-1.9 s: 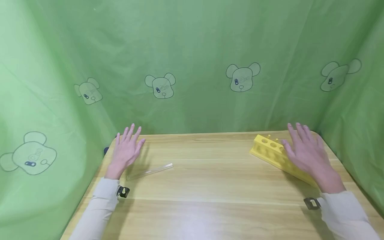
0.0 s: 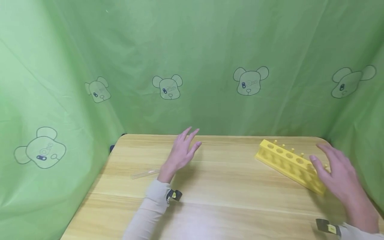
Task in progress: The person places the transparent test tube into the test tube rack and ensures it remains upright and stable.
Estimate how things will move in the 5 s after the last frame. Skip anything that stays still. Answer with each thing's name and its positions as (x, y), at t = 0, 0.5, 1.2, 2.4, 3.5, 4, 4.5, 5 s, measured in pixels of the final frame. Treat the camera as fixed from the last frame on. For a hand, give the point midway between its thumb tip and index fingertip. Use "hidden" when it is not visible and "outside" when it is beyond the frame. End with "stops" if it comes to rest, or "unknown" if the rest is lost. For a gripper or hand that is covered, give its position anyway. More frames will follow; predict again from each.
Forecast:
left hand: (208, 135) (221, 141) (232, 142) (246, 144) (257, 146) (265, 146) (271, 148) (276, 149)
right hand: (323, 149) (320, 154) (320, 161) (319, 167) (320, 167) unknown

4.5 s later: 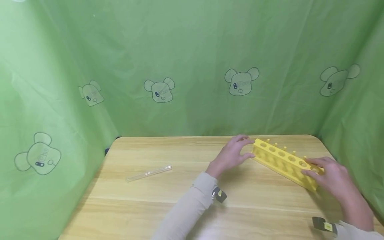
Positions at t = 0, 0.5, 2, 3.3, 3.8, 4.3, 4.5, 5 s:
left hand: (263, 147) (267, 148) (280, 150) (280, 148) (280, 148) (280, 148) (280, 148) (277, 148)

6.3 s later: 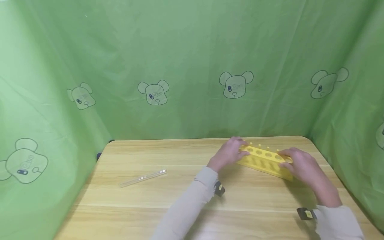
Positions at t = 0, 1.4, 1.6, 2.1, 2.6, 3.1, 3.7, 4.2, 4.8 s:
yellow test tube rack: (262, 160) (247, 157) (245, 157) (240, 157) (235, 157) (230, 158) (224, 158) (221, 158) (217, 158)
left hand: (258, 149) (242, 149) (239, 149) (234, 150) (229, 150) (225, 150) (219, 151) (216, 151) (212, 153)
right hand: (286, 158) (270, 154) (267, 154) (262, 154) (257, 153) (252, 153) (245, 153) (243, 153) (238, 153)

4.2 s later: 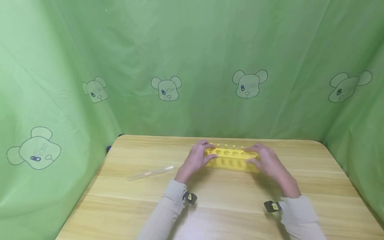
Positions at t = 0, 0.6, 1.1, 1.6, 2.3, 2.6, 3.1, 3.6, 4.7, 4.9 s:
yellow test tube rack: (230, 158) (226, 158) (222, 158) (219, 158) (217, 158) stops
left hand: (226, 151) (222, 153) (218, 153) (215, 153) (213, 153) (212, 153) (209, 151) (197, 152) (182, 160) (180, 161)
right hand: (254, 154) (249, 154) (245, 155) (243, 155) (239, 154) stops

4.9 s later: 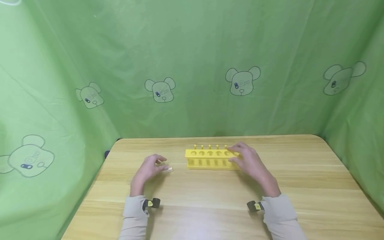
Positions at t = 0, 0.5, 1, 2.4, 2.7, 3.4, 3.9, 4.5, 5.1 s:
transparent test tube: (150, 175) (150, 175) (151, 175) (150, 176) (150, 175) (151, 169) (152, 161) (152, 156) (152, 152)
left hand: (177, 163) (175, 170) (175, 172) (173, 172) (173, 171) (171, 162) (173, 156) (172, 151) (170, 146)

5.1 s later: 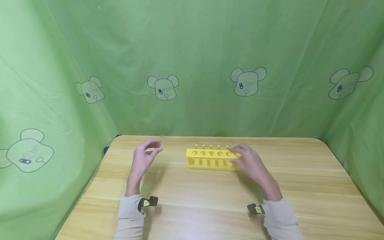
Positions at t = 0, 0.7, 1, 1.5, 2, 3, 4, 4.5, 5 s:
transparent test tube: (154, 151) (155, 146) (155, 144) (156, 143) (158, 140) (166, 133) (175, 131) (181, 130) (186, 131)
left hand: (171, 145) (169, 141) (168, 139) (168, 137) (169, 134) (177, 128) (185, 126) (191, 124) (195, 125)

